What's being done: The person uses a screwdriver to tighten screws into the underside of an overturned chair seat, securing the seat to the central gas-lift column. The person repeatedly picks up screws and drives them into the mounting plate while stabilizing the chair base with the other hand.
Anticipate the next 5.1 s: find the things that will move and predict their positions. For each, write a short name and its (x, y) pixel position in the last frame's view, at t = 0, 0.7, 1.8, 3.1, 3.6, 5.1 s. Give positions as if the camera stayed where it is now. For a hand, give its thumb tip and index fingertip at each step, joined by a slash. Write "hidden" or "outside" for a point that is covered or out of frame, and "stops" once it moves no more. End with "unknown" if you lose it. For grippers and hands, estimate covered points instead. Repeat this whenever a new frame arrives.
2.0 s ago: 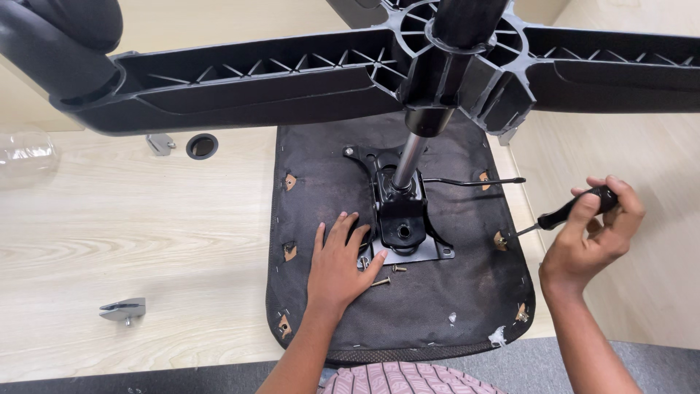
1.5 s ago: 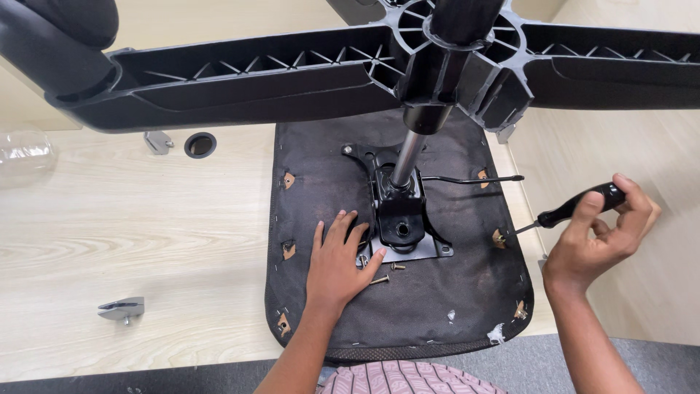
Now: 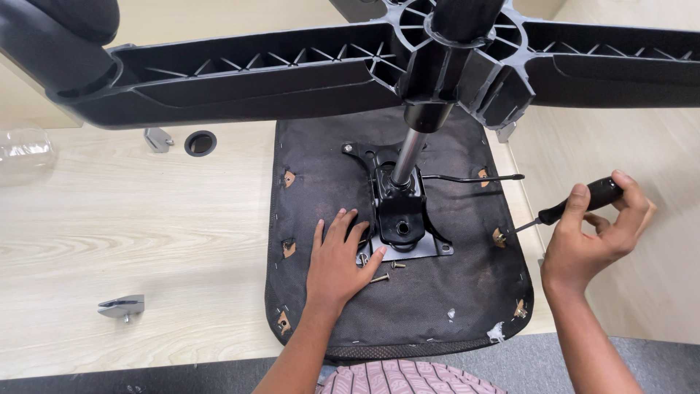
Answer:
right hand: (585, 191)/(614, 176) (595, 192)/(619, 167) (578, 186)/(603, 169) (599, 186)/(607, 162) (593, 183)/(605, 164) (574, 180)/(589, 169)

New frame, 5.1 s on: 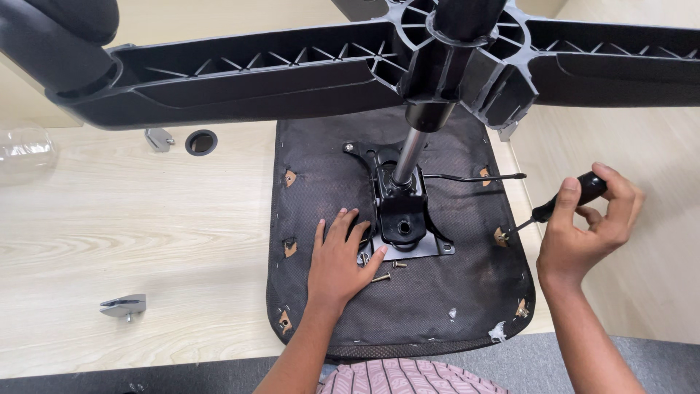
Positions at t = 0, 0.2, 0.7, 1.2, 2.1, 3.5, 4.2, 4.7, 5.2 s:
black-handled screwdriver: (553, 206) (556, 202) (563, 202) (564, 203) (572, 198) (511, 226) (510, 225) (512, 223) (506, 225)
right hand: (577, 180)/(592, 168) (588, 185)/(603, 161) (596, 186)/(617, 158) (591, 187)/(618, 161) (619, 180)/(622, 159) (493, 235)/(508, 214) (496, 238)/(509, 217) (494, 234)/(515, 218) (493, 239)/(504, 213)

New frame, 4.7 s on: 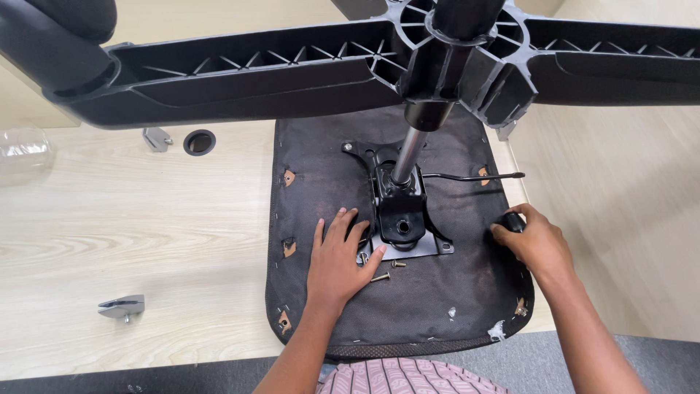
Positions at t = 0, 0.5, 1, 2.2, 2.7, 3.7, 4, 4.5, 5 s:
black-handled screwdriver: (512, 222) (506, 224) (508, 223) (452, 217) (387, 203) (335, 237) stops
left hand: (381, 247)/(364, 223) (382, 247)/(365, 222) (381, 247)/(365, 222) (379, 245)/(366, 219) (354, 229)/(334, 204) (334, 231)/(330, 233) stops
right hand: (494, 233)/(514, 217) (493, 238)/(504, 212) (497, 236)/(506, 212) (485, 185)/(490, 192) (436, 200)/(431, 200) (416, 215)/(411, 214) (534, 200)/(541, 203) (524, 217)/(523, 240) (518, 218)/(515, 235)

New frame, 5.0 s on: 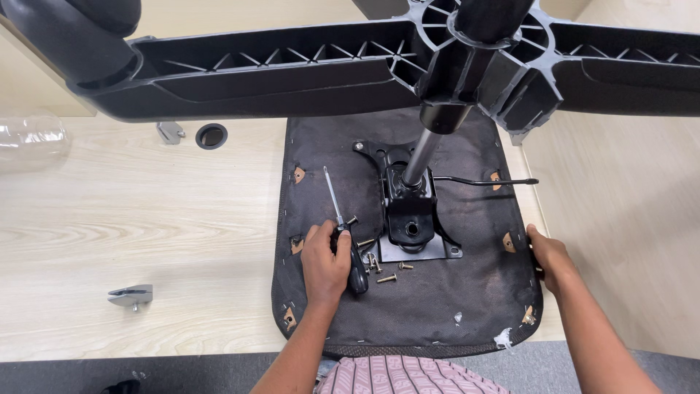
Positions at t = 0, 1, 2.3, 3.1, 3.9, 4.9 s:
black-handled screwdriver: (345, 236) (343, 237) (348, 239) (464, 214) (586, 245) (594, 264)
brass-colored screw: hidden (417, 233) hidden (391, 265) stops
right hand: (529, 225)/(524, 242) (425, 239)/(426, 230) (368, 273)/(353, 252) (445, 218)/(473, 197) (628, 207)/(593, 224) (643, 225)/(614, 235)

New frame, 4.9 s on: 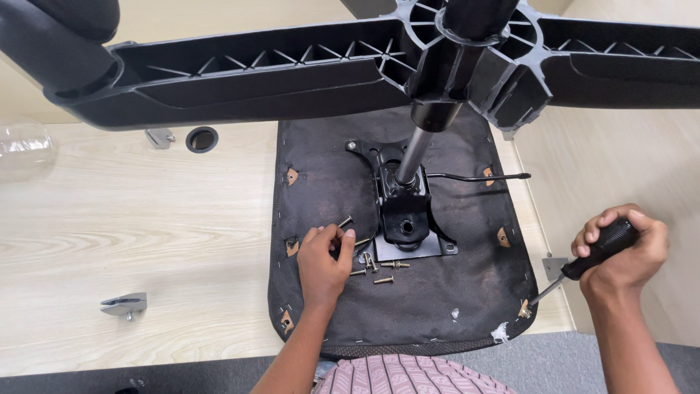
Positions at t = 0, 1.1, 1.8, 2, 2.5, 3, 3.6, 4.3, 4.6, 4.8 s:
black-handled screwdriver: (587, 258) (586, 263) (568, 269) (573, 268) (591, 285) (600, 303) (600, 301) (598, 313) (591, 304) (595, 308)
right hand: (635, 218)/(607, 229) (637, 223)/(606, 237) (622, 211)/(593, 238) (624, 210)/(594, 240) (668, 246)/(618, 262) (679, 274)/(636, 291) (667, 270)/(632, 286) (679, 287)/(627, 305) (659, 274)/(631, 289) (694, 293)/(632, 297)

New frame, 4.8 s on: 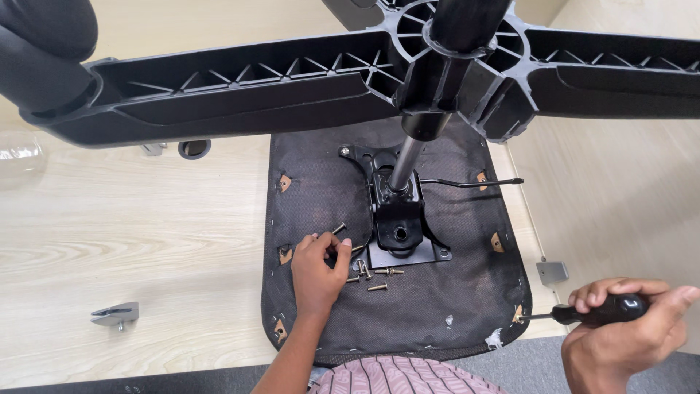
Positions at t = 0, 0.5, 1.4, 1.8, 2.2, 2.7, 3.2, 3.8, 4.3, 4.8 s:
black-handled screwdriver: (587, 313) (585, 306) (588, 306) (590, 308) (585, 296) (574, 288) (576, 293) (587, 299) stops
right hand: (684, 298)/(624, 302) (665, 285)/(620, 297) (672, 275)/(628, 293) (652, 273)/(639, 289) (657, 278)/(619, 280) (620, 262)/(604, 259) (619, 278)/(608, 261) (637, 287)/(633, 270) (642, 284)/(655, 271) (638, 286)/(643, 268)

